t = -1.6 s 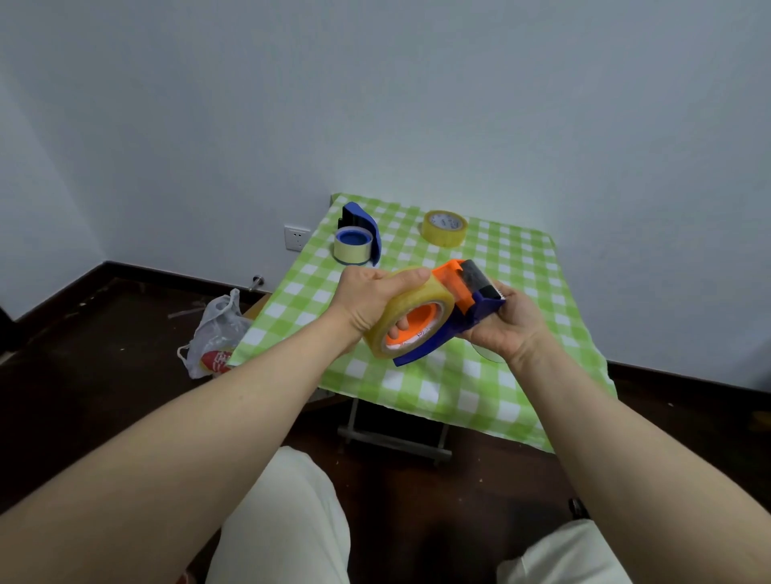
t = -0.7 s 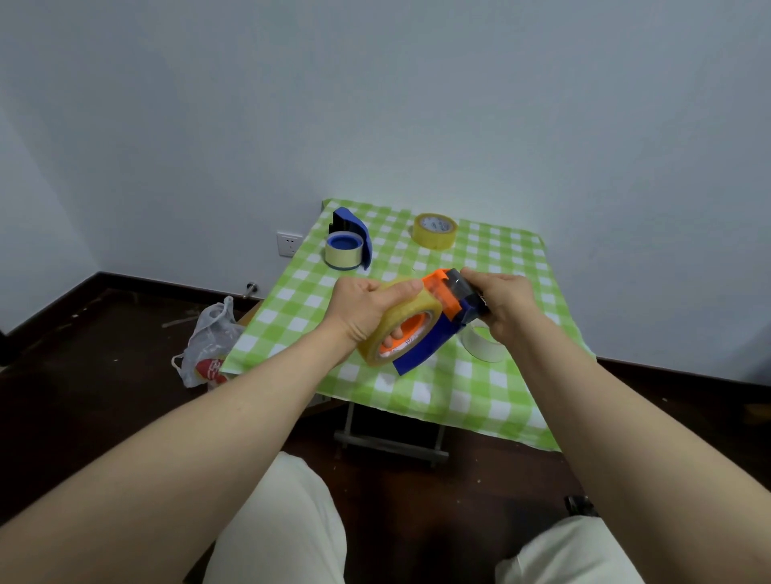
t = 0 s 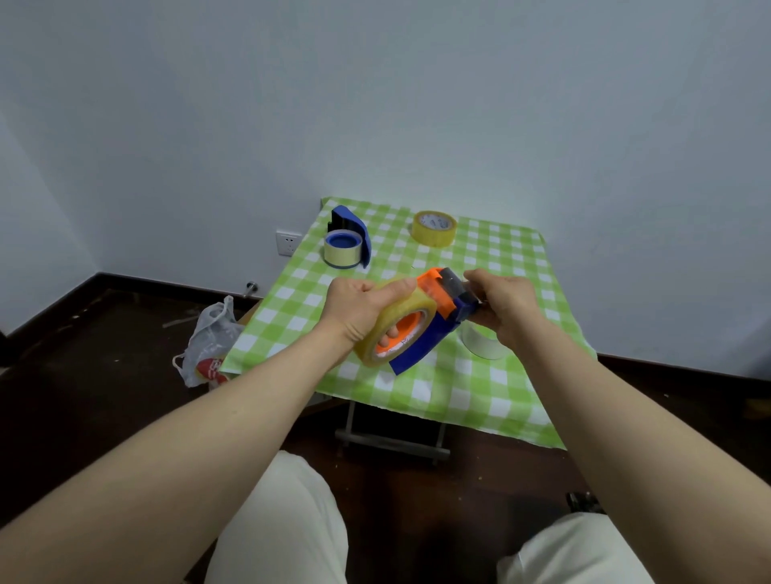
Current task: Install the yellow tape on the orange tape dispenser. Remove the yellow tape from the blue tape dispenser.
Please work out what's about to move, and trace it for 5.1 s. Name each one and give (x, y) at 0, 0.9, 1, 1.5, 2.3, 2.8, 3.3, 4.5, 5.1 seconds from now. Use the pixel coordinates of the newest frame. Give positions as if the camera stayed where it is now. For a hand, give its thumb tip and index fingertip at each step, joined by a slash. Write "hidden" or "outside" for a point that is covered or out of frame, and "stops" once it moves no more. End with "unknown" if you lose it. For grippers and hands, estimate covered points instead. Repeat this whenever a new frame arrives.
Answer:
orange and navy tape dispenser: (442, 311) (444, 313) (445, 313) (441, 305) (435, 235) (480, 212) (501, 227) (505, 246) (505, 246)
yellow tape roll: (396, 323) (398, 323) (399, 323) (399, 318) (419, 269) (459, 240) (490, 249) (490, 262) (490, 262)
left hand: (416, 277)/(398, 311) (419, 281)/(400, 313) (420, 282)/(400, 314) (416, 270)/(399, 307) (394, 228)/(418, 258) (415, 228)/(424, 258) (423, 251)/(423, 253) (337, 253)/(336, 254) (307, 263)/(307, 261)
right hand: (461, 278)/(464, 288) (448, 273)/(453, 281) (450, 276)/(453, 282) (462, 274)/(457, 285) (399, 305)/(407, 295) (451, 268)/(455, 260) (495, 266)/(491, 262) (372, 245)/(367, 230) (348, 255)/(349, 249)

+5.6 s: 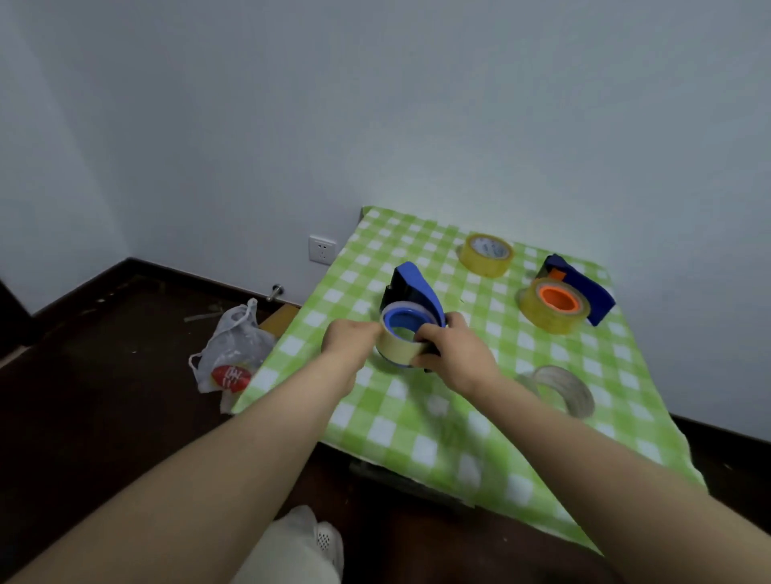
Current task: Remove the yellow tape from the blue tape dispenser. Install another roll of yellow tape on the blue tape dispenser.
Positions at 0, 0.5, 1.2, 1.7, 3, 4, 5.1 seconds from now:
blue tape dispenser: (412, 311) (426, 362) (442, 362) (444, 362) (435, 370) stops
thin pale yellow tape roll: (404, 335) (417, 393) (430, 395) (441, 377) (515, 352) (521, 348) (521, 348)
yellow tape roll: (485, 254) (485, 254) (485, 254) (485, 254) (485, 254) (487, 252) (468, 340)
left hand: (379, 331)/(374, 335) (407, 386)/(408, 383) (432, 391)/(406, 337) (461, 403)/(419, 333) (455, 273)/(447, 282) (434, 253)/(436, 257) (459, 331)/(440, 338)
right hand: (412, 355)/(415, 342) (421, 421)/(425, 385) (480, 388)/(477, 356) (496, 379)/(481, 346) (496, 322)/(528, 296) (499, 263)/(484, 254) (476, 377)/(460, 344)

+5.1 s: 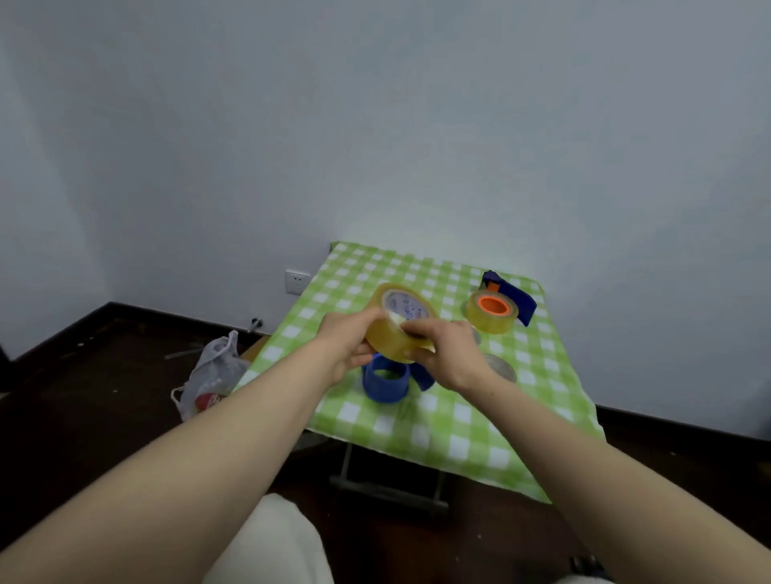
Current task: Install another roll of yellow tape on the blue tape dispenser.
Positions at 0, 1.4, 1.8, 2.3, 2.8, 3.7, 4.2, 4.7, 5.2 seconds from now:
blue tape dispenser: (393, 374) (393, 374) (389, 353) (413, 362) (399, 394) (400, 405) stops
yellow tape roll: (401, 321) (385, 375) (387, 374) (398, 358) (409, 377) (405, 391) stops
left hand: (391, 313)/(382, 322) (373, 370)/(351, 376) (377, 370)/(359, 371) (380, 343)/(377, 352) (408, 365)/(415, 367) (397, 371)/(402, 382) (402, 371)/(406, 381) (407, 367)/(408, 380) (396, 368)/(402, 377)
right hand: (408, 347)/(396, 326) (399, 365)/(397, 343) (401, 363)/(415, 358) (410, 370)/(423, 373) (431, 378)/(426, 400) (418, 369)/(396, 377) (417, 371)/(401, 381) (415, 381)/(404, 395) (413, 391)/(400, 388)

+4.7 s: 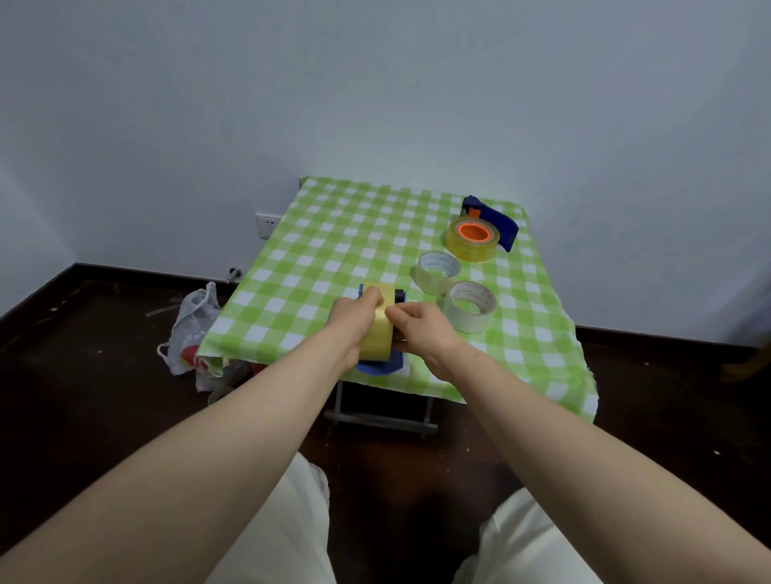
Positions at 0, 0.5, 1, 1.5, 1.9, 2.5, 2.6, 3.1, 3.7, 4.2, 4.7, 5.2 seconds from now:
blue tape dispenser: (381, 336) (378, 337) (377, 336) (380, 336) (382, 337) (379, 332) (381, 331) (382, 329) (383, 320) (383, 300) (379, 293) (373, 297)
left hand: (381, 297)/(382, 310) (369, 299)/(376, 308) (368, 300)/(372, 307) (389, 311)/(391, 318) (390, 321)/(401, 324) (371, 306)/(381, 311) (375, 313)/(383, 318) (385, 301)/(387, 310) (369, 296)/(376, 308) (376, 291)/(379, 304) (377, 306)/(383, 313) (370, 305)/(377, 309)
right hand: (390, 310)/(380, 326) (387, 320)/(375, 319) (388, 316)/(378, 317) (398, 303)/(393, 304) (396, 301)/(387, 301) (385, 304)/(369, 299) (397, 281)/(372, 295) (393, 307)/(375, 303) (382, 321)/(380, 303) (374, 329)/(380, 299) (390, 291)/(378, 293) (390, 296)/(374, 297)

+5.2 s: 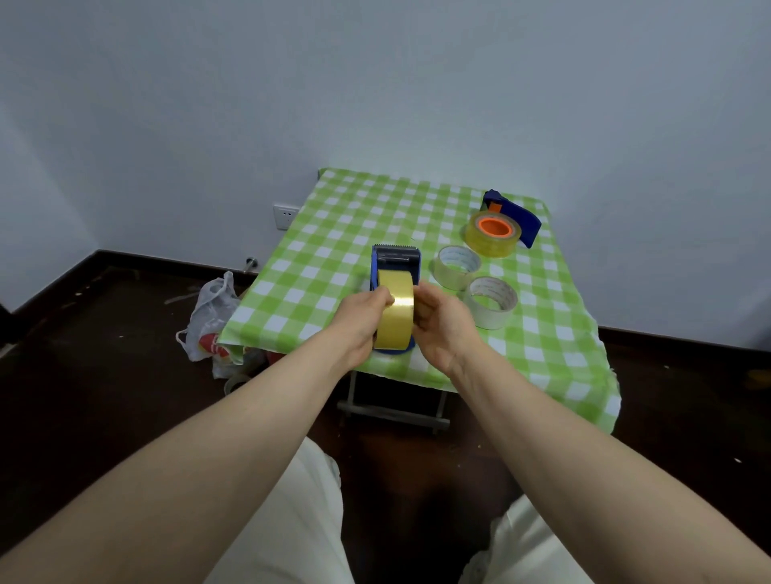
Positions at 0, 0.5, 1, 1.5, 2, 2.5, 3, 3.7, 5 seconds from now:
right hand: (412, 289)/(395, 291) (401, 310)/(398, 296) (403, 315)/(399, 296) (402, 323)/(398, 303) (405, 302)/(402, 297) (403, 314)/(400, 301) (413, 289)/(401, 296) (407, 297)/(400, 298) (388, 315)/(384, 294)

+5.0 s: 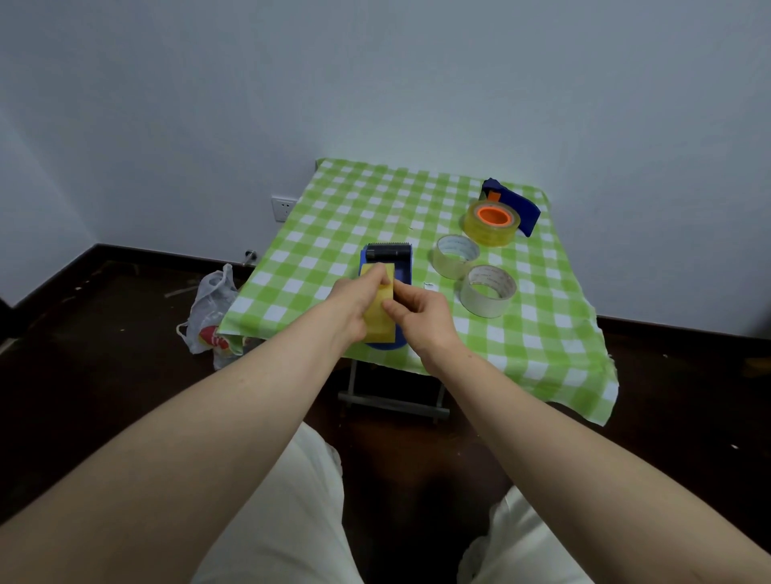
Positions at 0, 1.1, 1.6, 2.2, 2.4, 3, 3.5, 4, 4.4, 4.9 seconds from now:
yellow tape roll: (378, 302) (386, 301) (400, 302) (398, 300) (399, 302) (386, 296) (375, 295) (374, 294) (375, 292) (388, 291)
left hand: (394, 279)/(387, 285) (389, 282)/(398, 286) (409, 309)/(412, 297) (407, 306)/(409, 296) (408, 308)/(411, 299) (386, 295)/(391, 283) (381, 285)/(382, 283) (380, 279)/(383, 280) (386, 281)/(390, 277) (403, 295)/(404, 276)
right hand: (386, 303)/(382, 282) (396, 306)/(390, 288) (422, 286)/(420, 287) (412, 288)/(409, 286) (414, 292)/(404, 286) (393, 319)/(381, 282) (389, 315)/(382, 274) (386, 313)/(385, 271) (383, 312)/(383, 274) (399, 265)/(396, 261)

